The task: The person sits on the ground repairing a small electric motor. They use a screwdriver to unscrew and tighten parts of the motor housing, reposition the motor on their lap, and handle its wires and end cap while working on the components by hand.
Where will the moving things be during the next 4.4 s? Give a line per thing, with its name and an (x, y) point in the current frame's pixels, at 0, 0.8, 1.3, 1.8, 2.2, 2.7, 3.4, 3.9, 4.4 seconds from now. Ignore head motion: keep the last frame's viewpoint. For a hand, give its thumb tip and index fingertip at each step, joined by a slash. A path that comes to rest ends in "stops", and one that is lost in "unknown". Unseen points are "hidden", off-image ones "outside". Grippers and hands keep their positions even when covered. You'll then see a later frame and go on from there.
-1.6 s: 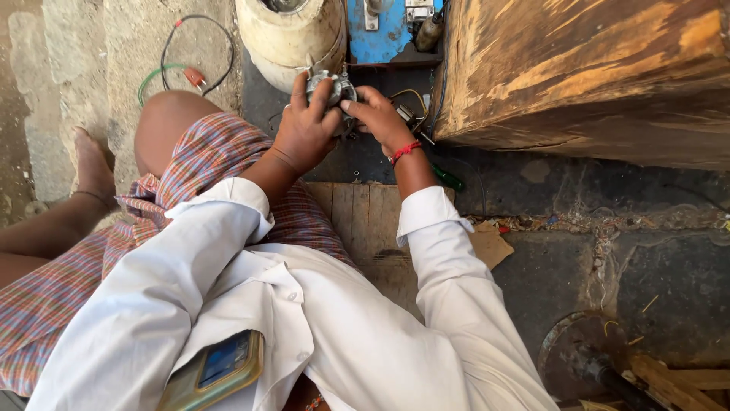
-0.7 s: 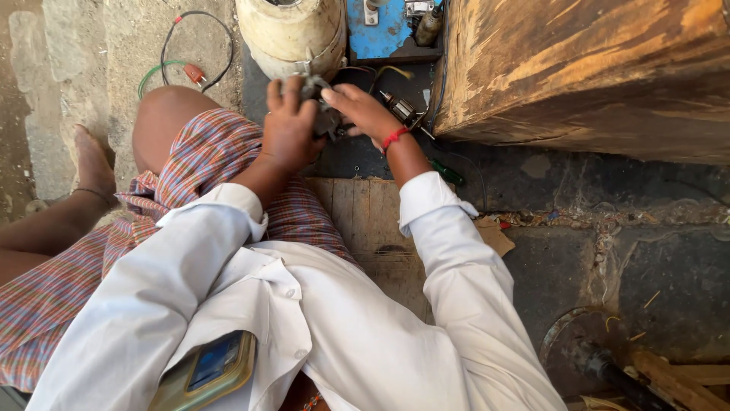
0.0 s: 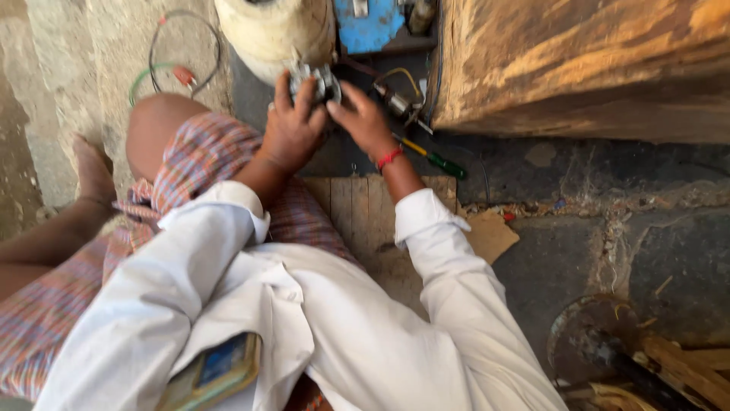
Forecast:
small silver electric motor with wires: (313, 88) (275, 102) (199, 103) (239, 114) (263, 120) (266, 130) (266, 130) (279, 128) (289, 130)
left hand: (319, 122)/(323, 103) (290, 126)/(256, 99) (213, 119)/(164, 98) (229, 118)/(221, 109) (242, 124)/(248, 105) (236, 129)/(263, 105) (234, 131)/(262, 105) (256, 133)/(270, 107) (272, 131)/(278, 113)
right hand: (328, 101)/(332, 77) (342, 88)/(333, 84) (314, 94)/(317, 81) (322, 90)/(322, 87) (323, 91)/(329, 86) (338, 89)/(339, 93) (325, 111)/(325, 111) (352, 95)/(350, 95) (314, 132)/(316, 127)

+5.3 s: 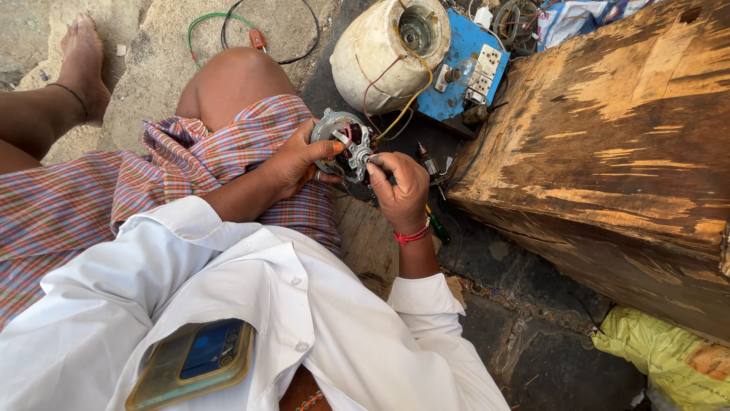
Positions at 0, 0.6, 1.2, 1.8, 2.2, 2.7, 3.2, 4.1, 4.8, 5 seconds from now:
small silver electric motor with wires: (344, 146) (345, 148) (341, 150) (334, 150) (333, 151) (335, 149) (341, 150) (339, 149) (355, 133) (354, 132)
left hand: (340, 145)/(336, 126) (339, 144)/(338, 128) (329, 144)/(334, 128) (323, 144)/(334, 131) (324, 144)/(336, 132) (325, 142)/(334, 130) (332, 147)/(339, 132) (329, 143)/(335, 129) (354, 129)/(349, 118) (353, 127)/(347, 116)
right hand: (369, 164)/(375, 160) (374, 166)/(379, 159) (403, 171)/(404, 165) (391, 206)/(396, 200) (398, 203)/(404, 198) (407, 188)/(412, 183) (402, 183)/(408, 183) (366, 167)/(368, 155) (384, 147)/(389, 143) (382, 147)/(389, 140)

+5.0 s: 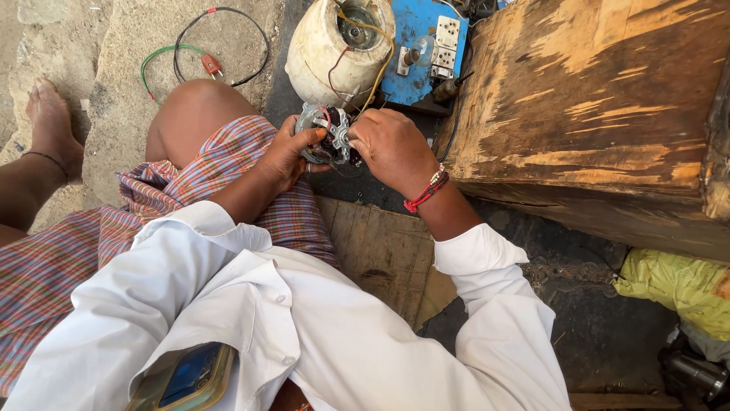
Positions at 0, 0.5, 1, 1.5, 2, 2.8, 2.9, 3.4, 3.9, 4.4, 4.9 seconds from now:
right hand: (351, 146)/(356, 137) (345, 158)/(355, 120) (350, 150)/(365, 140) (345, 153)/(351, 127) (347, 142)/(351, 131) (347, 146)/(356, 134) (346, 149)/(359, 135) (346, 148)/(346, 128) (343, 143)/(356, 135) (346, 143)/(349, 130) (338, 136)/(357, 137)

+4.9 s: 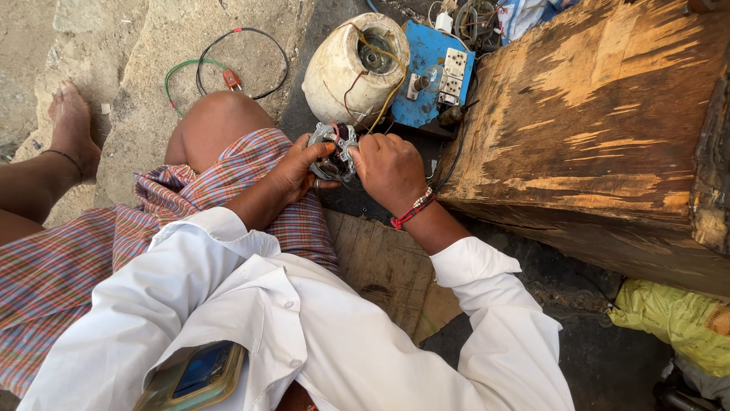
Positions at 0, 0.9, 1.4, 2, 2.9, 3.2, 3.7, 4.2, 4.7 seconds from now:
right hand: (349, 152)/(367, 154) (358, 159)/(360, 151) (355, 152)/(365, 150) (352, 150)/(359, 141) (360, 156)/(373, 159) (356, 149)/(370, 155) (360, 160)/(365, 153) (358, 157)/(371, 158) (354, 152)/(371, 158)

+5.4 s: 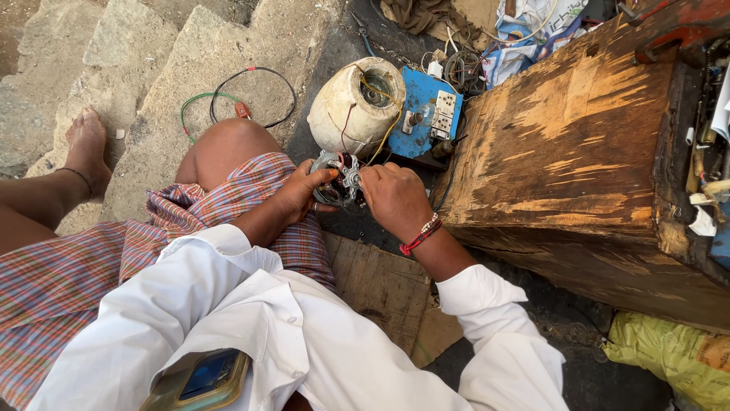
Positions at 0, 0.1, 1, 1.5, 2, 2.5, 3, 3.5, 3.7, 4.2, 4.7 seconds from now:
right hand: (359, 182)/(366, 179) (361, 181)/(369, 184) (357, 177)/(367, 179) (372, 234)/(380, 225) (356, 234)/(360, 232) (383, 193)/(387, 190) (363, 181)/(365, 172) (363, 183)/(364, 173) (364, 184)/(365, 173) (357, 186)/(368, 178) (359, 190)/(362, 168)

